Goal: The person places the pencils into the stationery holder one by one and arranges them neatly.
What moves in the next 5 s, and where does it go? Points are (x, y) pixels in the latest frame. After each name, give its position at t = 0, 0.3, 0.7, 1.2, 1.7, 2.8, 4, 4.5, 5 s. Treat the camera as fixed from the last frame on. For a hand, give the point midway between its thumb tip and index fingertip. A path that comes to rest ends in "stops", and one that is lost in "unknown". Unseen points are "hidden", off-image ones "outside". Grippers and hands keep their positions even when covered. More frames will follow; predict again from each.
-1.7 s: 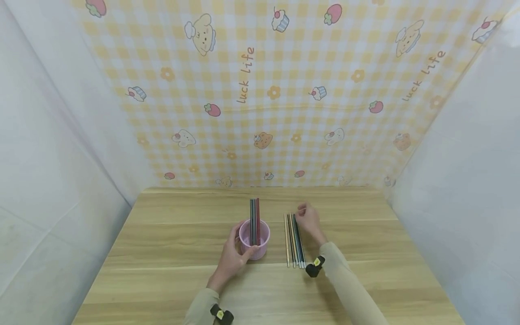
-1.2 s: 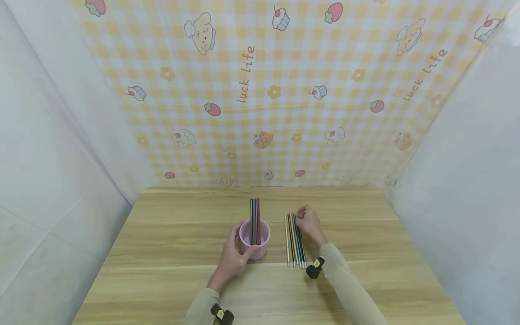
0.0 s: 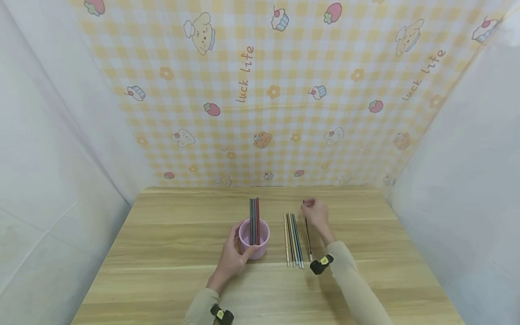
black pencil with yellowish stripes: (307, 230) (305, 218) (301, 210) (290, 199) (274, 197) (262, 217) (261, 221) stops
right hand: (302, 205) (303, 195) (302, 185) (294, 176) (276, 173) (259, 194) (268, 199) (283, 197) (290, 203)

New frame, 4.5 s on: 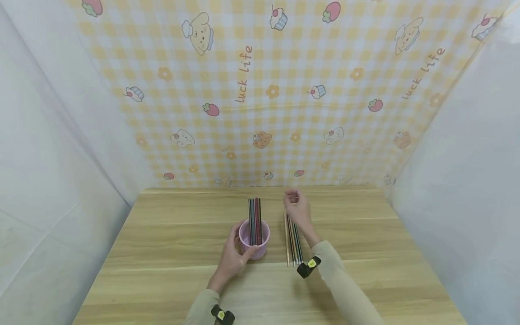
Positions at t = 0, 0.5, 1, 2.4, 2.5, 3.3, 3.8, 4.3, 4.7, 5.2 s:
dark navy pencil: (298, 240) (298, 240) (298, 240) (303, 240) (303, 240) (294, 225) (287, 217) (276, 210) (266, 202) (252, 212)
right hand: (282, 197) (290, 203) (293, 211) (295, 218) (295, 216) (289, 199) (285, 191) (276, 183) (267, 177) (251, 188)

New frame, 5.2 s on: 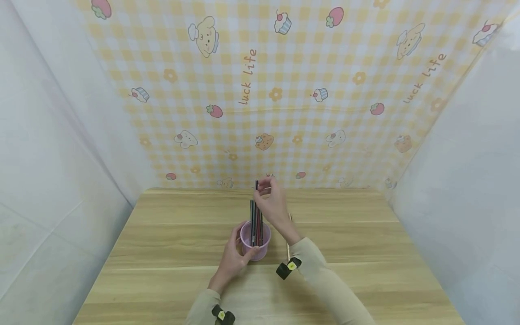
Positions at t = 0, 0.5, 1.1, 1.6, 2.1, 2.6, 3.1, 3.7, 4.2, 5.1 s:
dark navy pencil: (255, 212) (251, 220) (248, 222) stops
teal green pencil: (297, 241) (297, 241) (297, 241) (297, 241) (297, 241) (297, 241) (297, 241) (298, 242) (299, 241) (299, 230)
right hand: (254, 189) (247, 202) (247, 207) (264, 199) (283, 194) (289, 199) (293, 209) (292, 220) (293, 223) (292, 206)

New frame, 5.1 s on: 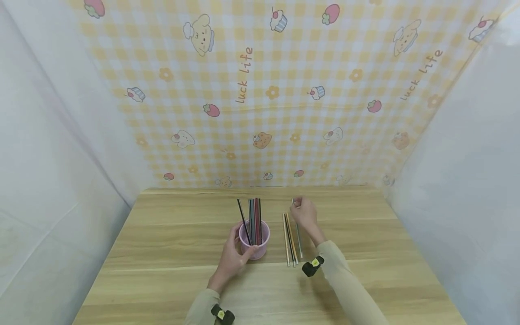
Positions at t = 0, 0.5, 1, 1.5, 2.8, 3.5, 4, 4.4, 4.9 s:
teal green pencil: (297, 228) (290, 217) (282, 208) (272, 203) (264, 220) stops
right hand: (291, 205) (287, 192) (283, 183) (273, 180) (260, 204) (272, 203) (283, 202) (287, 208) (288, 215)

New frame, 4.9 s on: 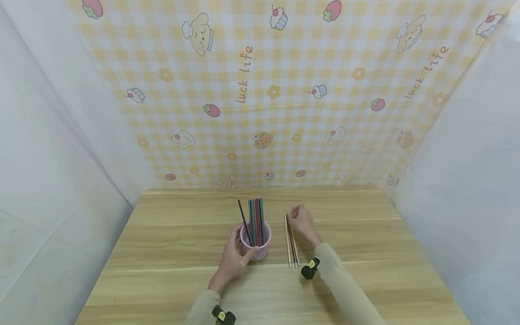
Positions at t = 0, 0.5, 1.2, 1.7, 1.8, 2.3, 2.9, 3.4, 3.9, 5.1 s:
yellow pencil: (294, 241) (297, 240) (300, 236) (295, 227) (295, 225) (290, 217) (277, 210) (260, 214) (253, 220) (246, 223)
right hand: (289, 216) (290, 220) (291, 213) (289, 204) (289, 202) (287, 191) (274, 184) (260, 186) (249, 197) (259, 200)

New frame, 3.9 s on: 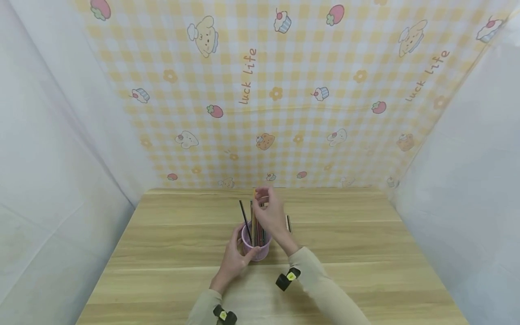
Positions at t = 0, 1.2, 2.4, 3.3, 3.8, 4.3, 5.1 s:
black pencil with pink eraser: (289, 226) (289, 226) (289, 226) (294, 242) (298, 242) (297, 239) (282, 221)
right hand: (252, 197) (261, 200) (286, 204) (289, 221) (290, 224) (289, 218) (282, 197)

